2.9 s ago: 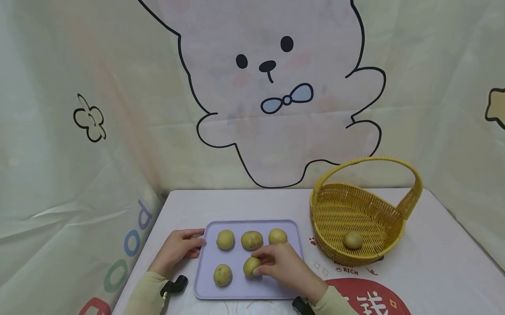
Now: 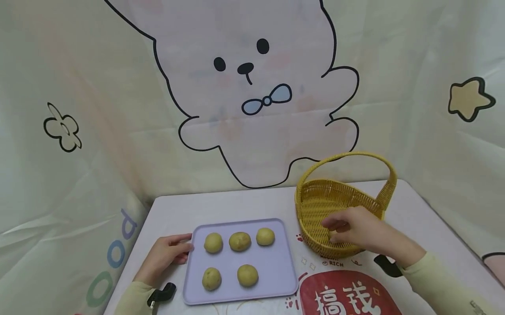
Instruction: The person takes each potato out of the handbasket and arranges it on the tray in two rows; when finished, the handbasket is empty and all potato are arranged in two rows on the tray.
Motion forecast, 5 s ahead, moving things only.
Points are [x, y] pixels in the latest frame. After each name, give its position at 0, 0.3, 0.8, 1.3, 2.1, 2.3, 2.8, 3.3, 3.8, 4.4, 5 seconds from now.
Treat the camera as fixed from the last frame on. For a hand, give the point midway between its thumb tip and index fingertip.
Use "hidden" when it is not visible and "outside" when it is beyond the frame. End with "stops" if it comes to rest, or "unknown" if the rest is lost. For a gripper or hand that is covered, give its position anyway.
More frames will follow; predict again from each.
small yellow potato: [336, 235] [336, 235] [336, 235] [336, 234] [335, 233] [336, 234] [335, 221] [316, 228] [279, 250] [271, 265] [271, 267]
right hand: [328, 236] [337, 222] [340, 224] [340, 232] [337, 234] [337, 234] [337, 224] [320, 231] [282, 253] [274, 268] [273, 270]

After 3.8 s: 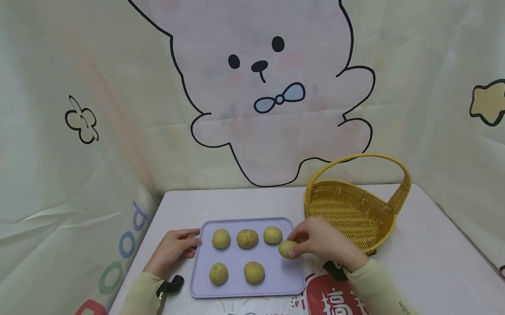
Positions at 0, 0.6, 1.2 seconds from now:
small yellow potato: [289, 249] [279, 264] [280, 266]
right hand: [291, 252] [282, 267] [282, 269]

